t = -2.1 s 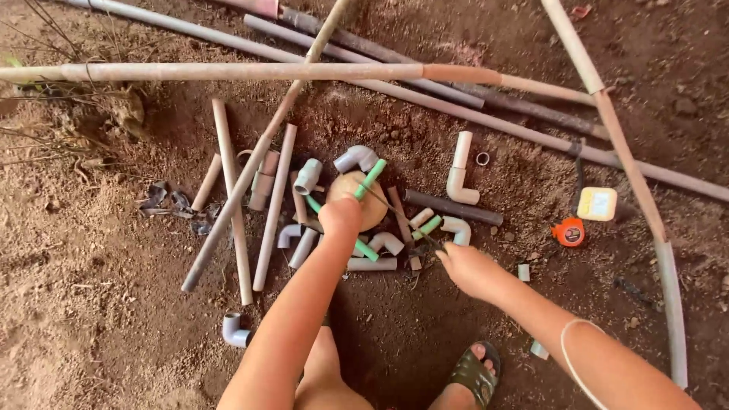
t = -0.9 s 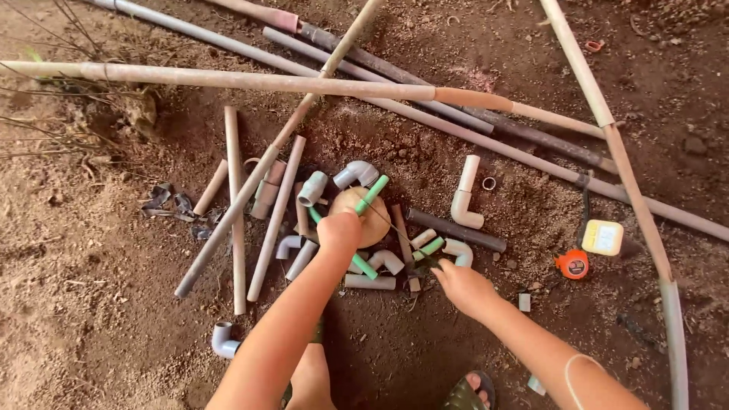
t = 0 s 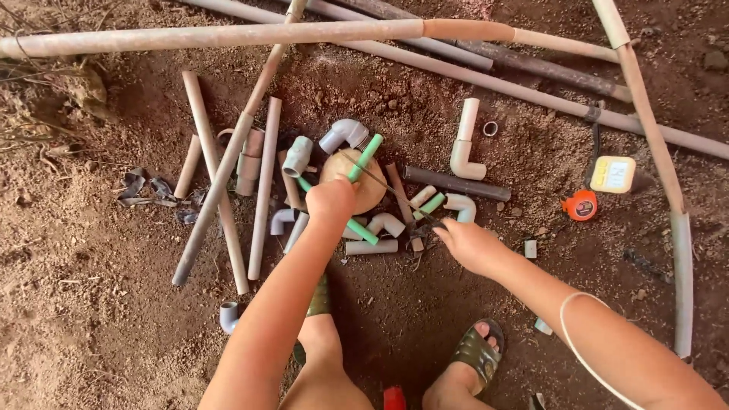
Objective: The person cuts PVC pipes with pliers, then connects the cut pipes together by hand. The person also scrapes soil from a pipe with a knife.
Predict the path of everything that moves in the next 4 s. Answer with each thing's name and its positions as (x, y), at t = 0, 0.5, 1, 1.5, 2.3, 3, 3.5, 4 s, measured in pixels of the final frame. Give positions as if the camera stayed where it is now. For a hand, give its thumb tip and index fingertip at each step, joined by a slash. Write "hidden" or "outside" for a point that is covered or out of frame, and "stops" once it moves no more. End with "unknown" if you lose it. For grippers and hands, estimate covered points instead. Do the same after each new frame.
thin knife with black handle: (403, 198) (398, 200) (365, 174) (409, 208) (405, 208) (401, 204) (382, 191) (386, 194)
right hand: (440, 230)/(448, 225) (438, 234)/(444, 228) (408, 205)/(414, 201) (447, 242)/(453, 235) (448, 239)/(453, 235) (442, 240)/(449, 239) (415, 221)/(420, 228) (420, 234)/(423, 246)

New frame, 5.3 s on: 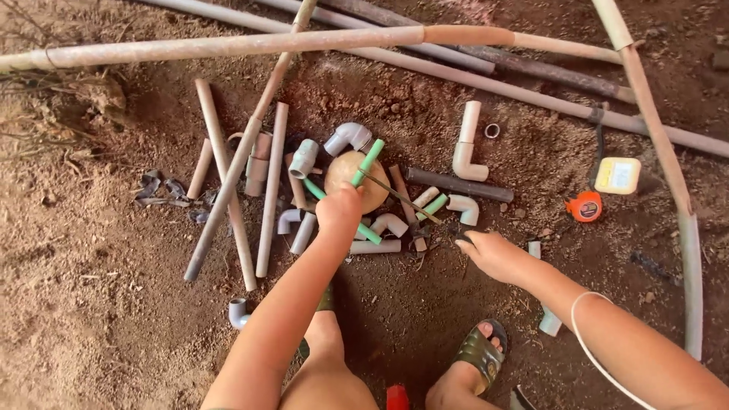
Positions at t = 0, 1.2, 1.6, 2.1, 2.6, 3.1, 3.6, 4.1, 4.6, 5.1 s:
short straight green pipe: (364, 167) (366, 171) (368, 165) (362, 163) (364, 164) (364, 163) (363, 163) (361, 154) stops
thin knife with black handle: (415, 206) (390, 196) (386, 191) (367, 176) (390, 194) (370, 178) (377, 187) (392, 198) (366, 178) (354, 162)
left hand: (359, 188)/(345, 202) (358, 194)/(344, 206) (360, 187)/(343, 198) (352, 187)/(337, 198) (355, 185)/(338, 198) (350, 184)/(336, 194) (339, 192)/(335, 191) (339, 183)/(336, 180) stops
right hand: (461, 241)/(465, 249) (435, 234)/(443, 229) (417, 224)/(424, 235) (401, 204)/(408, 205) (430, 232)/(440, 231) (404, 213)/(407, 221) (411, 220)/(421, 236) (423, 233)/(436, 230) (396, 206)/(403, 222) (389, 195)/(398, 210)

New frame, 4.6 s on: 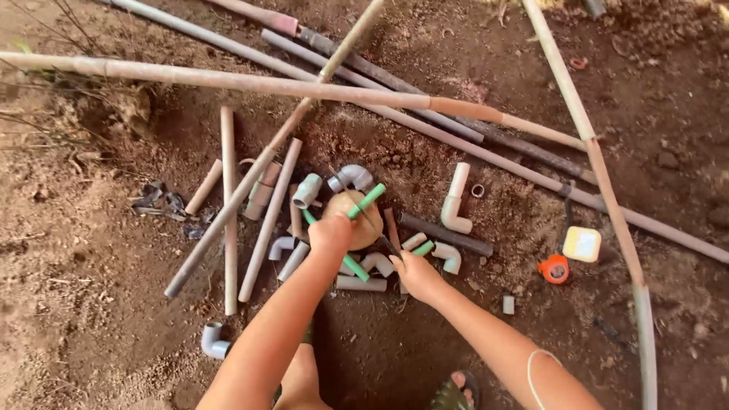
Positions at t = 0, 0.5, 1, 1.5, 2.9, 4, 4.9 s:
short straight green pipe: (362, 205) (363, 206) (364, 203) (360, 200) (391, 206) (371, 212) (292, 208)
thin knife with black handle: (372, 227) (364, 211) (394, 233) (391, 235) (444, 223) (443, 243) (460, 268)
left hand: (339, 227)/(338, 226) (340, 229)/(336, 229) (342, 227)/(339, 229) (338, 224)/(336, 230) (391, 227)/(374, 226) (371, 233)/(361, 234) (311, 220)/(315, 227)
right hand: (397, 255)/(401, 271) (392, 244)/(397, 259) (427, 268)/(430, 278) (421, 272)/(426, 278) (477, 282)/(475, 274) (487, 294)/(488, 285) (491, 298)/(498, 289)

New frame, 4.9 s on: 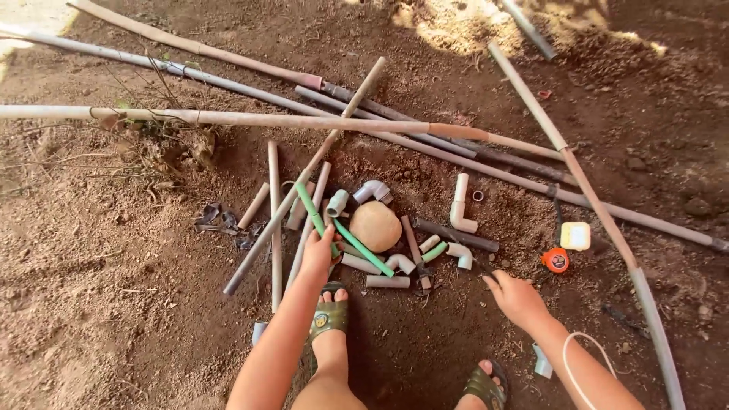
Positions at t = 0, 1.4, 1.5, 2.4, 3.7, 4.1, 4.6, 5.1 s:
short straight green pipe: (313, 214) (363, 228) stops
thin knife with black handle: (458, 257) (376, 232) (374, 231) (377, 235) (393, 253) (393, 248) (380, 236) (403, 250)
left hand: (329, 223)/(332, 230) (358, 238)/(349, 241) (359, 239)/(349, 244) (359, 248)/(346, 251) stops
right hand: (486, 279)/(493, 275) (409, 258)/(413, 262) (407, 259)/(411, 262) (403, 261)/(407, 263) (424, 279)/(430, 285) (424, 278)/(431, 287) (410, 263)/(418, 280) (439, 278)/(447, 282)

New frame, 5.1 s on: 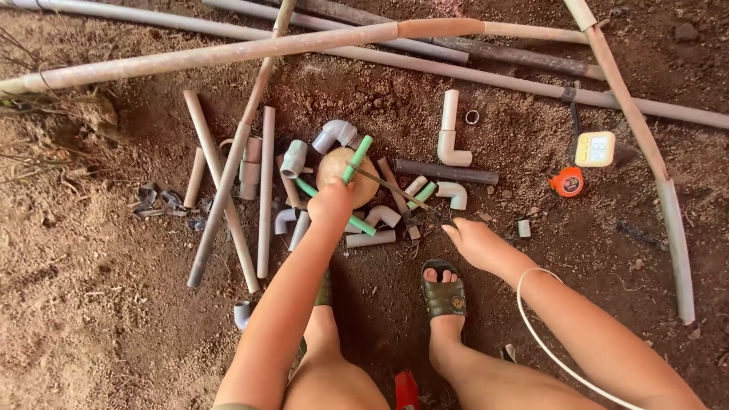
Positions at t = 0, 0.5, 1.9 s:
thin knife with black handle: (403, 195) (393, 193) (371, 190)
left hand: (349, 183)/(336, 195) (346, 199)/(345, 189) (348, 187)/(332, 202)
right hand: (449, 227)/(458, 224) (442, 225)/(450, 222) (406, 222)/(413, 232)

